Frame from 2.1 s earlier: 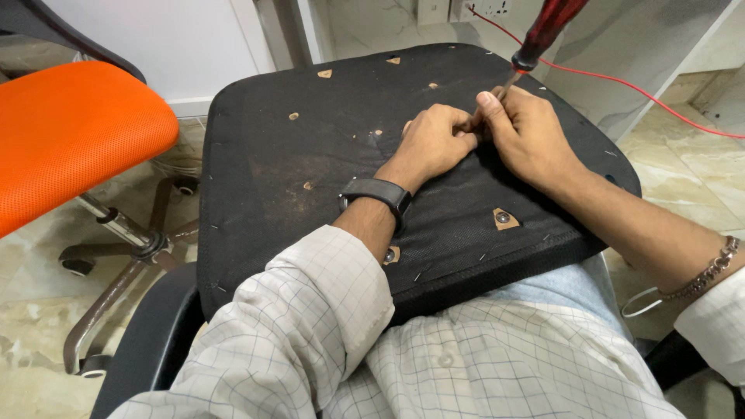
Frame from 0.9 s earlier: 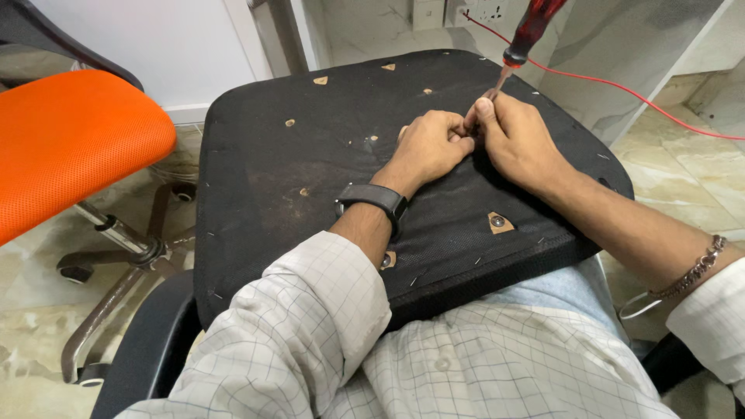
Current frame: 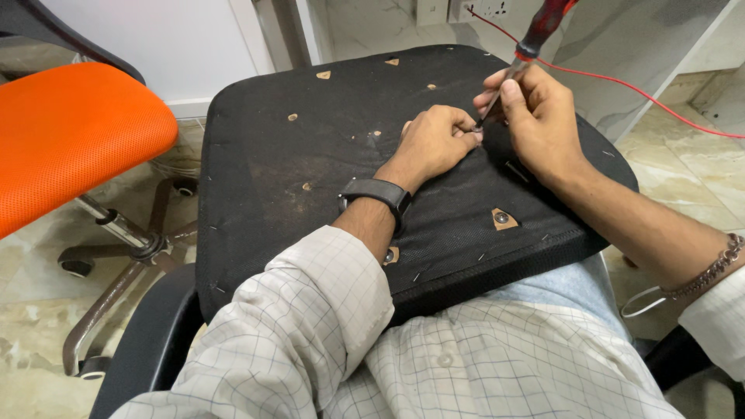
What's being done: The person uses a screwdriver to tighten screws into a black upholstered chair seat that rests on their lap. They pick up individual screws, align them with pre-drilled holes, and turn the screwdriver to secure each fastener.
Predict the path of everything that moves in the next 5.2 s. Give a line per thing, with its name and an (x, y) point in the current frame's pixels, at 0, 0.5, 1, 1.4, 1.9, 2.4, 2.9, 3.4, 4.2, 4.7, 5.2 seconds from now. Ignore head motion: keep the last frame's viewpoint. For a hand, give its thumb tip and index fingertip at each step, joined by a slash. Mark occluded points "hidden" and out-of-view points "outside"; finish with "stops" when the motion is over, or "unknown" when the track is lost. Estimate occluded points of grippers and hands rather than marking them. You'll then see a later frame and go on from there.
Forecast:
red and black handled screwdriver: (526, 52) (520, 66) (525, 57) (517, 48) (518, 51) (513, 53) (519, 49) (519, 49) (526, 56) (526, 53) (520, 53)
right hand: (506, 82)/(491, 82) (492, 90)/(487, 91) (492, 83)/(488, 100) (489, 87)/(490, 98) (494, 91)/(483, 93) (488, 92)/(478, 99) (494, 94)/(482, 94) (486, 97)/(493, 105) (493, 92)/(494, 96) (493, 85)/(499, 95) (486, 88)/(493, 107)

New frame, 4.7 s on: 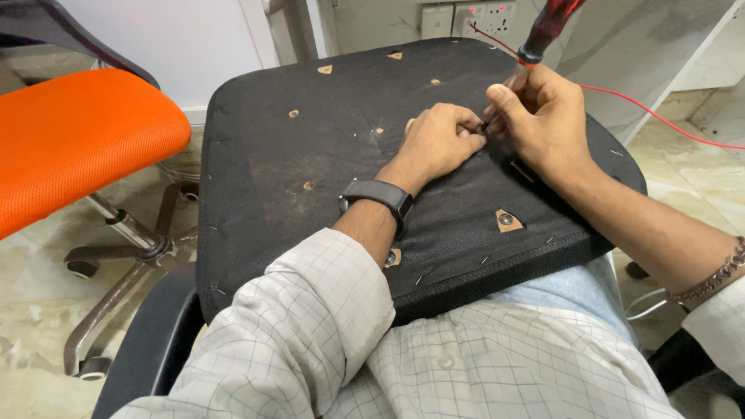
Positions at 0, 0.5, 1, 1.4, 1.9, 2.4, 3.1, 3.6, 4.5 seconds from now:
right hand: (496, 88)/(501, 98) (488, 91)/(496, 110) (486, 98)/(501, 107) (494, 91)/(491, 103) (495, 92)/(481, 93) (489, 97)/(487, 104) (488, 100)/(495, 104) (496, 94)/(480, 93) (495, 95)/(492, 95)

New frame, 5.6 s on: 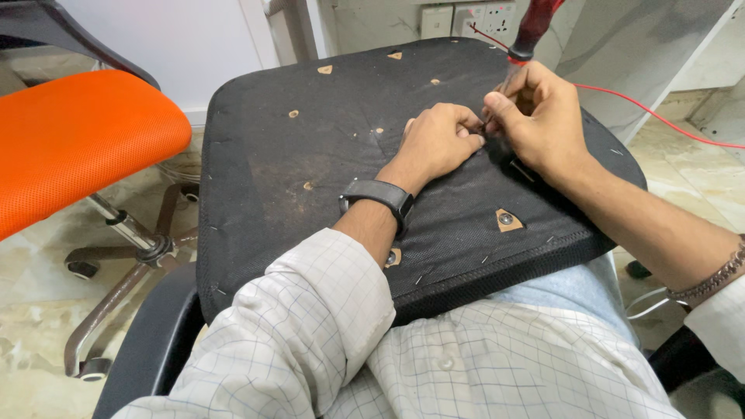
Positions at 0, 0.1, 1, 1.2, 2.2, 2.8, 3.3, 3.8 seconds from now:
red and black handled screwdriver: (519, 55) (521, 60) (515, 63) (521, 55) (502, 56) (469, 74) (516, 123) (548, 63)
right hand: (491, 94)/(501, 98) (489, 99)/(503, 100) (494, 101)/(486, 99) (500, 97)/(487, 90) (491, 101)/(484, 99) (492, 104)/(490, 105) (480, 122)/(484, 134) (510, 91)/(501, 115)

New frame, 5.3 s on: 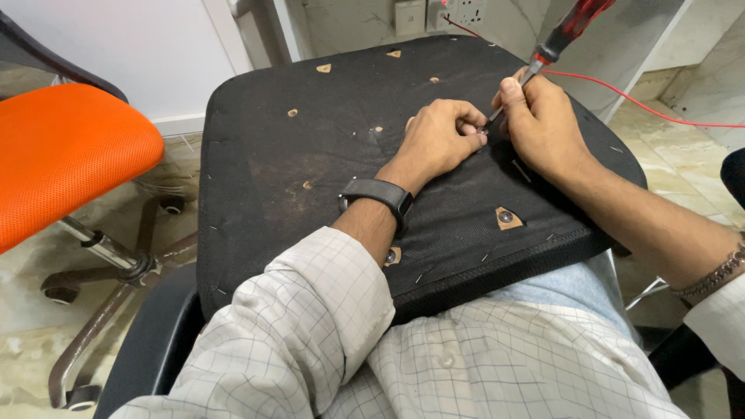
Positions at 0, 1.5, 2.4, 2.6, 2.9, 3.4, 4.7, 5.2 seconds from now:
red and black handled screwdriver: (545, 55) (514, 67) (517, 59) (512, 56) (514, 52) (507, 66) (518, 60) (526, 53)
right hand: (507, 82)/(503, 106) (486, 107)/(490, 106) (490, 98)/(485, 98) (490, 102)/(487, 100) (491, 104)/(486, 101) (483, 108)/(484, 117) (492, 96)/(486, 97) (497, 96)/(487, 91)

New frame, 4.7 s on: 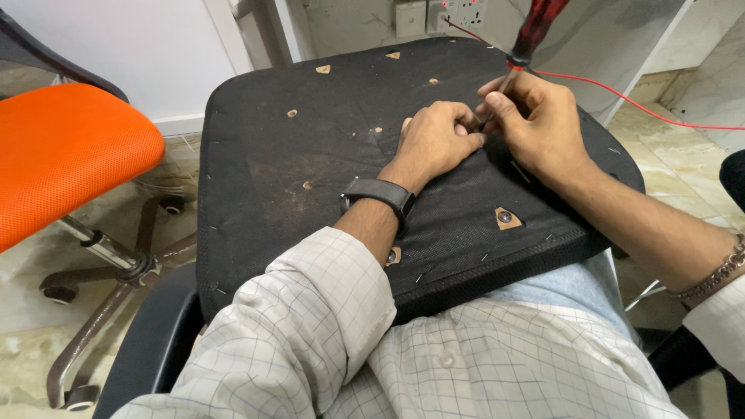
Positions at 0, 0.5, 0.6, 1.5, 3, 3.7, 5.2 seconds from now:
red and black handled screwdriver: (518, 61) (525, 53) (522, 54) (518, 58) (505, 69) stops
right hand: (492, 96)/(486, 98) (497, 96)/(487, 91) (498, 95)/(485, 89) (491, 104)/(492, 108) (480, 111)/(493, 114) (483, 109)/(496, 109) (493, 101)/(486, 103)

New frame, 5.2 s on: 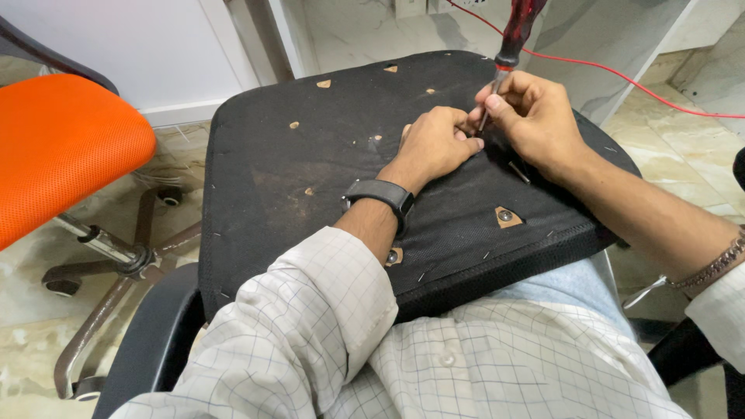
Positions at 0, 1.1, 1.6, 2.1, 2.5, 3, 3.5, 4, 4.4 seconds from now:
right hand: (490, 98)/(484, 101) (491, 98)/(473, 92) (492, 100)/(476, 95) (473, 111)/(488, 114) (490, 99)/(478, 96) (479, 108)/(485, 104) (480, 108)/(493, 110) (478, 108)/(490, 111) (488, 99)/(480, 101)

